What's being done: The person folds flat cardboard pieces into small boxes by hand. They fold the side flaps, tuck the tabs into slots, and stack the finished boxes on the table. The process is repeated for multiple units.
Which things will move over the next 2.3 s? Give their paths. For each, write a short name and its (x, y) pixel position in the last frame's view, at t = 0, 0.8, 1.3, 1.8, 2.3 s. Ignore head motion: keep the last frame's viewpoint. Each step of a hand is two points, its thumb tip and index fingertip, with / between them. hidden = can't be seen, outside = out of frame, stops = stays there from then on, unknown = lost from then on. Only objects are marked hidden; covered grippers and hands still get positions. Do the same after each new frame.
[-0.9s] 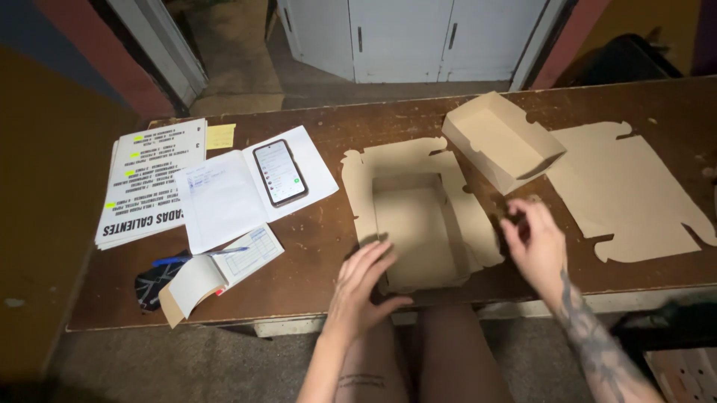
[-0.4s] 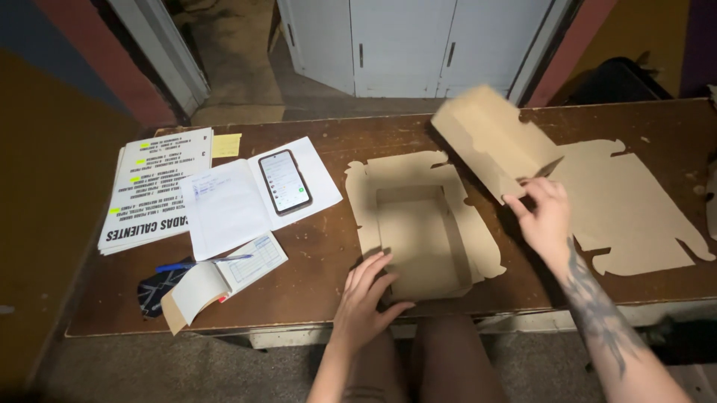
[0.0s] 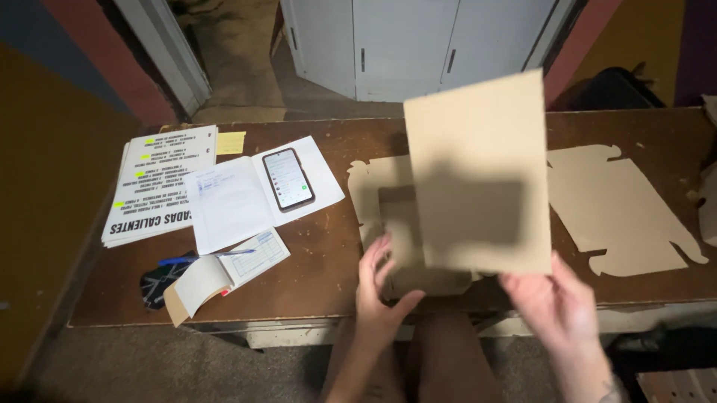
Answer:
folded cardboard box lid: (479, 174) (419, 205) (430, 236) stops
folded cardboard box base: (417, 244) (417, 244) (426, 271) (422, 257) (416, 254)
left hand: (418, 290)/(382, 241) (402, 223)/(375, 207) (433, 313)/(368, 249) (425, 298)/(371, 266) (404, 298)/(389, 269)
right hand: (544, 256)/(517, 227) (474, 221)/(475, 224) (477, 253)/(468, 257) (472, 271)/(469, 267) (421, 295)/(415, 263)

